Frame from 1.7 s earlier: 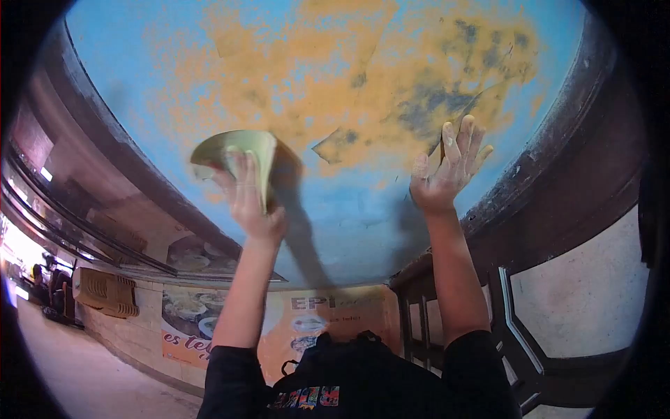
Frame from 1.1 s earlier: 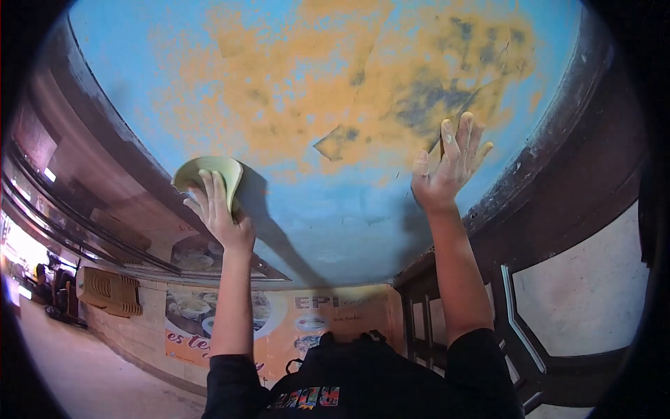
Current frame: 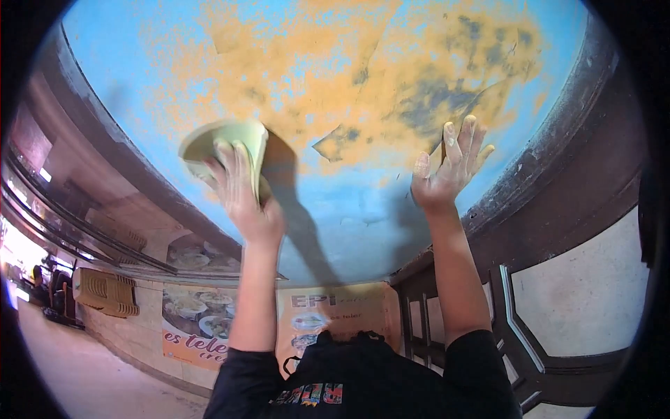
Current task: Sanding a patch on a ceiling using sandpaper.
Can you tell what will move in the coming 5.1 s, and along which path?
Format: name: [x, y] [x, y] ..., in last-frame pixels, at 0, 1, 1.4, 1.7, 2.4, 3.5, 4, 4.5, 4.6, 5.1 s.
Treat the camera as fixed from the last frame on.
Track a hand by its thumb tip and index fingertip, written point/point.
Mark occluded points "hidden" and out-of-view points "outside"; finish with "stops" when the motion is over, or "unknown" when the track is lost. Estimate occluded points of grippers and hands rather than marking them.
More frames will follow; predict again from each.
green-backed sandpaper sheet: [225, 154] [239, 134] [242, 146] [201, 115] [173, 99] [212, 136] [206, 118] [248, 141] [249, 145] [193, 79]
left hand: [253, 178]/[240, 143] [261, 165]/[245, 121] [264, 162]/[249, 128] [232, 140]/[217, 104] [202, 117]/[184, 88] [241, 163]/[223, 125] [241, 147]/[222, 107] [273, 167]/[257, 129] [274, 169]/[255, 132] [227, 101]/[206, 56]
right hand: [425, 152]/[446, 123] [421, 155]/[440, 127] [421, 156]/[441, 128] [417, 153]/[437, 128] [404, 144]/[423, 118] [414, 146]/[435, 119] [410, 144]/[429, 115] stops

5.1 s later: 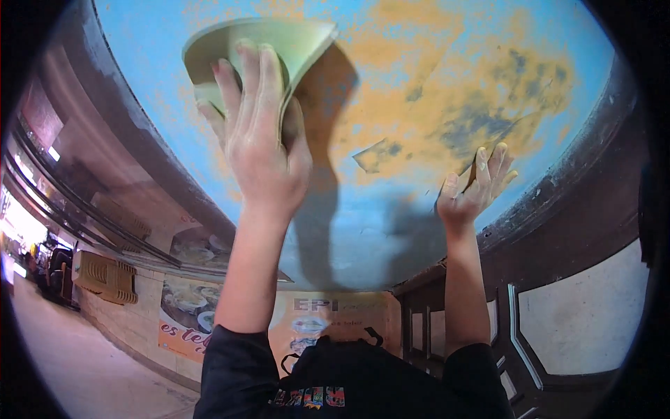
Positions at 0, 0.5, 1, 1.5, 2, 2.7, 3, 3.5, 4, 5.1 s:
green-backed sandpaper sheet: [251, 73] [207, 40] [220, 54] [216, 44] [282, 82] [341, 146] [352, 138] [376, 124] [402, 81] [297, 76]
left hand: [288, 105]/[274, 49] [262, 72]/[247, 11] [266, 85]/[258, 33] [264, 73]/[253, 19] [305, 127]/[307, 76] [347, 176]/[351, 132] [367, 173]/[370, 124] [385, 163]/[395, 113] [412, 122]/[424, 74] [327, 114]/[324, 69]

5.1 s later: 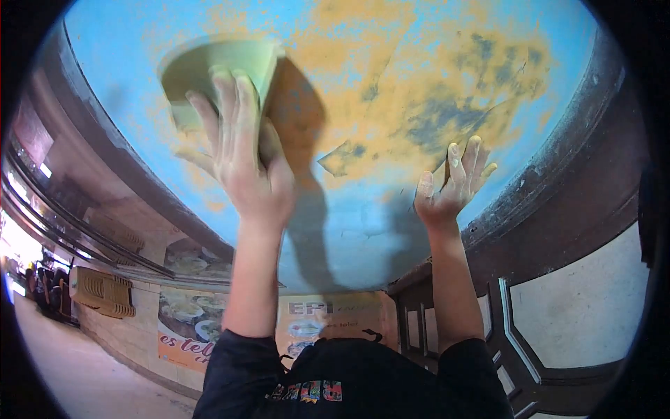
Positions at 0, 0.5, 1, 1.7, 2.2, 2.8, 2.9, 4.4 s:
green-backed sandpaper sheet: [223, 88] [285, 143] [286, 145] [276, 137] [288, 133] [283, 135] [281, 136] [442, 122]
left hand: [262, 125]/[249, 77] [311, 173]/[293, 128] [349, 199]/[298, 132] [250, 174]/[236, 129] [269, 159]/[249, 110] [288, 170]/[264, 126] [290, 167]/[267, 125] [419, 158]/[410, 152]
right hand: [429, 171]/[451, 142] [433, 172]/[456, 143] [406, 180]/[441, 145] [313, 186]/[284, 141] [308, 164]/[275, 122] [310, 183]/[277, 144] [300, 202]/[264, 165] [419, 132]/[437, 95]

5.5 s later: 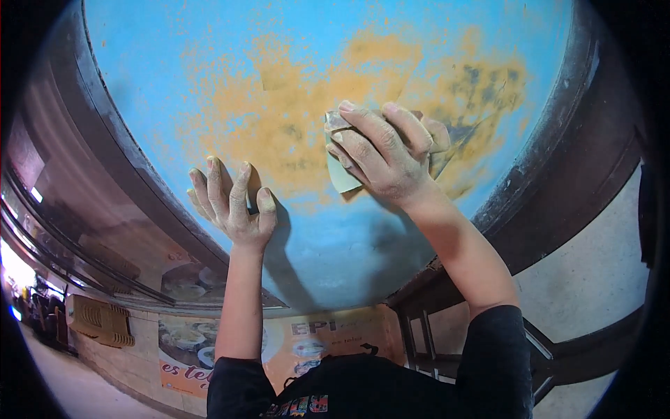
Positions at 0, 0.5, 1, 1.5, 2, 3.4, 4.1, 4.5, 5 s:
green-backed sandpaper sheet: [368, 145] [344, 194] [85, 386] hidden hidden hidden hidden hidden hidden
left hand: [261, 188]/[245, 163] [226, 226]/[208, 201] [75, 329]/[48, 303] unknown
right hand: [341, 140]/[339, 135] [319, 182]/[324, 171] [127, 415]/[64, 343] unknown

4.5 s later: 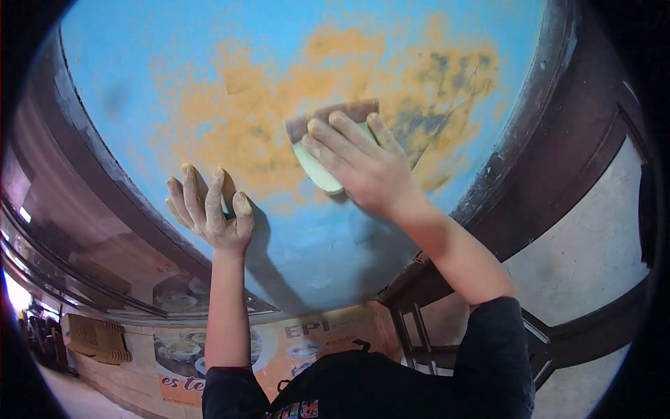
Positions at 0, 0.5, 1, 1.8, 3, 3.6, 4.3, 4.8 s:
green-backed sandpaper sheet: [332, 142] [330, 116] [333, 113] [337, 96] [342, 133] [353, 170] [353, 129] [356, 104]
left hand: [235, 192]/[221, 169] [236, 194]/[222, 170] [232, 195]/[219, 172] [236, 192]/[224, 169] [234, 194]/[220, 168] [245, 191]/[221, 160] stops
right hand: [330, 167]/[312, 135] [326, 143]/[302, 114] [318, 157]/[304, 112] [322, 124]/[310, 89] [329, 158]/[313, 121] [333, 194]/[333, 162] [321, 165]/[318, 115] [325, 146]/[315, 90]

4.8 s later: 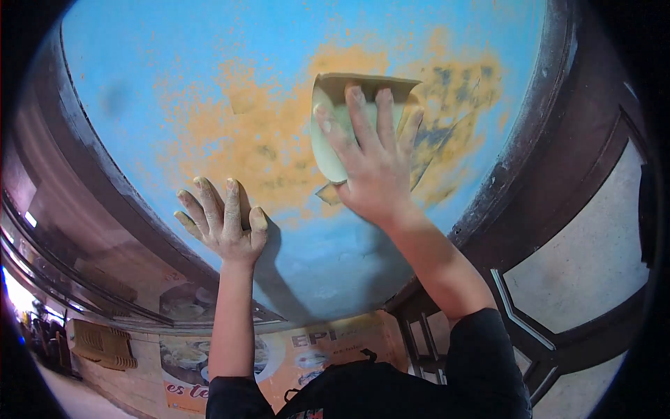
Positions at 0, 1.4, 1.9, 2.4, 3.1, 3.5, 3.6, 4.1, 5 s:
green-backed sandpaper sheet: [359, 123] [379, 131] [374, 149] [366, 93] [335, 133] [349, 105] [350, 122] [347, 146] [359, 112]
right hand: [329, 163]/[319, 110] [357, 165]/[342, 121] [353, 182]/[334, 136] [340, 154]/[320, 102] [333, 179]/[298, 144] [338, 159]/[307, 116] [334, 174]/[305, 131] [334, 181]/[307, 144] [336, 160]/[320, 113]

